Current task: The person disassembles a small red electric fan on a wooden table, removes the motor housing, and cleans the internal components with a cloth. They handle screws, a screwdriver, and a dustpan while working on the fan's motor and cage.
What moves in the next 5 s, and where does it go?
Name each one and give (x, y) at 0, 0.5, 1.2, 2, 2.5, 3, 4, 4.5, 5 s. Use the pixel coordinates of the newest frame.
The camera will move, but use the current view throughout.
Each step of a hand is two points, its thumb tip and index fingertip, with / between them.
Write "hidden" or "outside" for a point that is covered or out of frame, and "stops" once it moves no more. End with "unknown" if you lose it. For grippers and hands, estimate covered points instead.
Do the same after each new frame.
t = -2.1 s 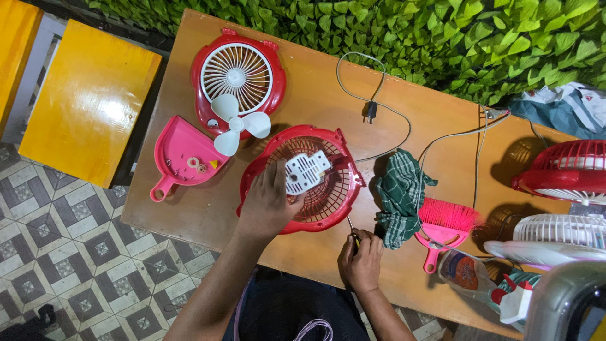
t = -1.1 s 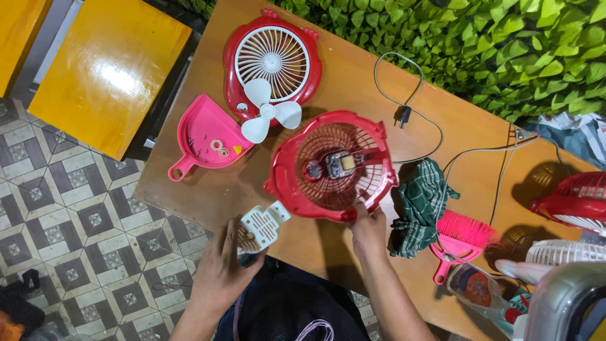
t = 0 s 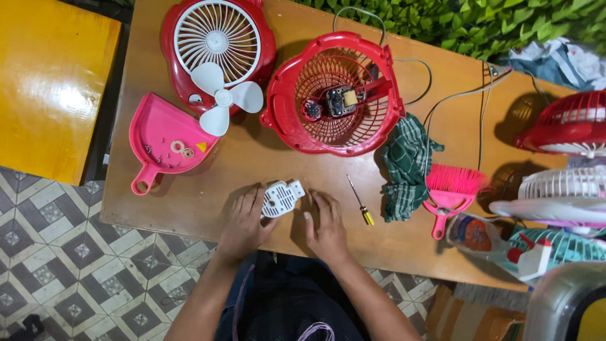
left hand: (279, 217)/(264, 183) (268, 222)/(268, 190) (272, 217)/(274, 191) (269, 217)/(271, 188) (271, 218)/(268, 187) (270, 219)/(267, 187) (262, 214)/(259, 190) (260, 205)/(255, 192) (254, 199)/(254, 191)
right hand: (308, 214)/(315, 193) (299, 212)/(306, 189) (309, 205)/(311, 196) (304, 197)/(306, 189) (303, 196)/(304, 190) (303, 197)/(304, 192) (309, 194)/(309, 197) (302, 186)/(307, 205) (300, 194)/(308, 185)

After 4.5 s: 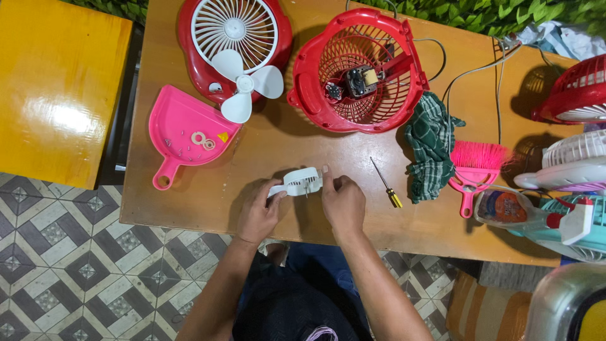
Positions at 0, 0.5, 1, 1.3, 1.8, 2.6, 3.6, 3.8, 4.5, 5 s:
white slotted motor cover: (301, 182) (303, 181) (301, 179) (302, 180) (300, 183) (286, 165) (285, 163) (276, 162) (263, 160) (256, 150)
left hand: (284, 193)/(278, 180) (278, 187)/(277, 179) (272, 190)/(274, 176) (272, 190)/(275, 177) (270, 191)/(275, 180) (251, 183)/(255, 176) (256, 183)/(260, 177) (245, 186)/(250, 179) (236, 187)/(241, 179) (247, 189)/(243, 175)
right hand: (326, 169)/(331, 190) (324, 179)/(331, 169) (324, 182)/(328, 173) (323, 181)/(329, 174) (323, 184)/(329, 177) (381, 192)/(393, 183) (320, 177)/(323, 172) (323, 180)/(324, 177) (315, 172)/(317, 165) (319, 174)/(319, 168)

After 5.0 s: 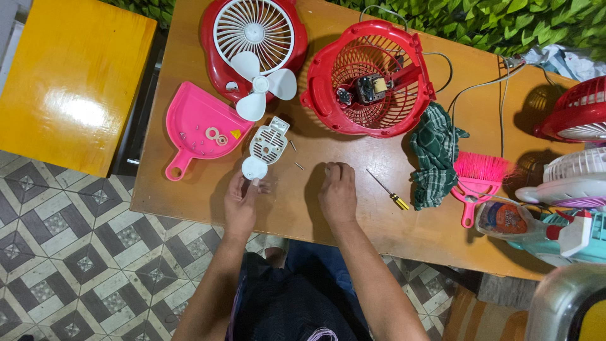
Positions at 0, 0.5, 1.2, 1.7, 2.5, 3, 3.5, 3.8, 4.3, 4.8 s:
small metal screw: (300, 167) (300, 167) (300, 167) (300, 167) (300, 167) (300, 167) (300, 167) (288, 157) hidden hidden
left hand: (257, 181)/(254, 168) (241, 179)/(254, 190) (274, 189)/(273, 196) (274, 190)/(273, 195) (265, 182)/(271, 191) (267, 185)/(272, 194) (268, 183)/(271, 196) (271, 182)/(270, 197) stops
right hand: (328, 171)/(327, 165) (333, 182)/(330, 167) (335, 178)/(336, 170) (335, 178)/(336, 172) (277, 197)/(277, 188) (272, 198)/(270, 189) (286, 178)/(289, 168) (290, 160)/(293, 155) (282, 142)/(283, 135) (294, 178)/(295, 173)

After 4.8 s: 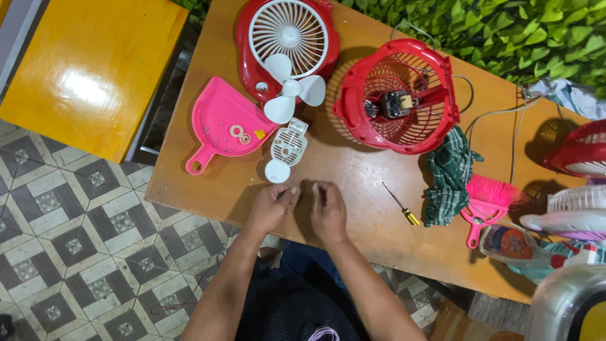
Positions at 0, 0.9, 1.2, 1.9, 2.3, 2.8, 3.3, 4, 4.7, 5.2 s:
left hand: (293, 191)/(289, 203) (296, 188)/(314, 200) (302, 189)/(306, 200) (217, 115)/(214, 118) (222, 124)/(206, 114) (220, 125)/(208, 106) (234, 153)/(224, 128) (343, 209)/(340, 181) (348, 207)/(344, 181) (351, 208)/(347, 179)
right hand: (316, 189)/(317, 184) (310, 213)/(310, 201) (320, 215)/(322, 205) (358, 210)/(362, 200) (358, 210)/(362, 199) (356, 211)/(361, 200) (367, 212)/(378, 198) (430, 219)/(456, 208) (422, 213)/(443, 201) (431, 216)/(459, 205)

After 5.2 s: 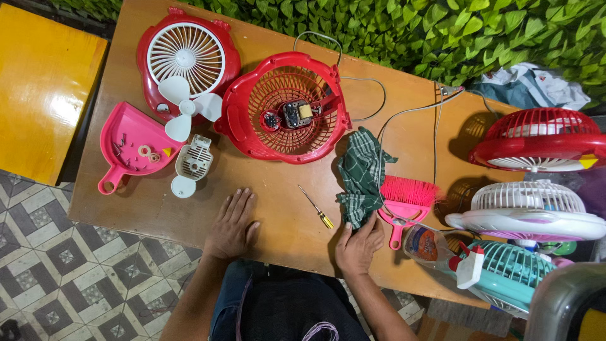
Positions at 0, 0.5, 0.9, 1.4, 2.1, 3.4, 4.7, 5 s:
red fan cage with motor: (285, 108) (285, 108) (285, 108) (293, 108) (271, 164) (269, 169) stops
yellow-handled screwdriver: (316, 207) (316, 207) (316, 207) (316, 207) (332, 232) (338, 187) (331, 183) (327, 184)
left hand: (256, 223)/(250, 195) (256, 227)/(249, 200) (225, 211)/(216, 190) (270, 163)/(266, 136) (238, 222)/(246, 195) (276, 183)/(267, 164) (275, 168)/(273, 168) (274, 167)/(273, 166)
right hand: (348, 225)/(376, 212) (347, 226)/(375, 213) (338, 235)/(352, 219) (332, 231)/(337, 216) (346, 247)/(352, 238) (357, 182)/(347, 181) (339, 182)/(332, 183) (330, 177)/(325, 182)

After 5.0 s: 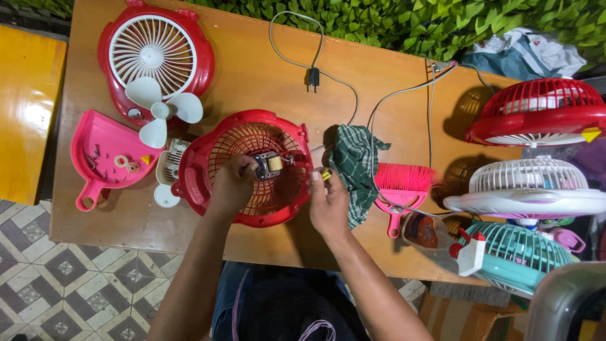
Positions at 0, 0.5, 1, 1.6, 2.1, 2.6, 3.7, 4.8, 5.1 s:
yellow-handled screwdriver: (311, 181) (290, 184) (336, 216) (324, 205) (320, 201) stops
right hand: (314, 173)/(310, 178) (299, 177)/(297, 177) (349, 211)/(345, 214) (322, 212)/(339, 195) (288, 197)/(294, 206) (287, 196)/(300, 207) (261, 186)/(259, 153) (268, 181)/(263, 156) (262, 186)/(262, 151)

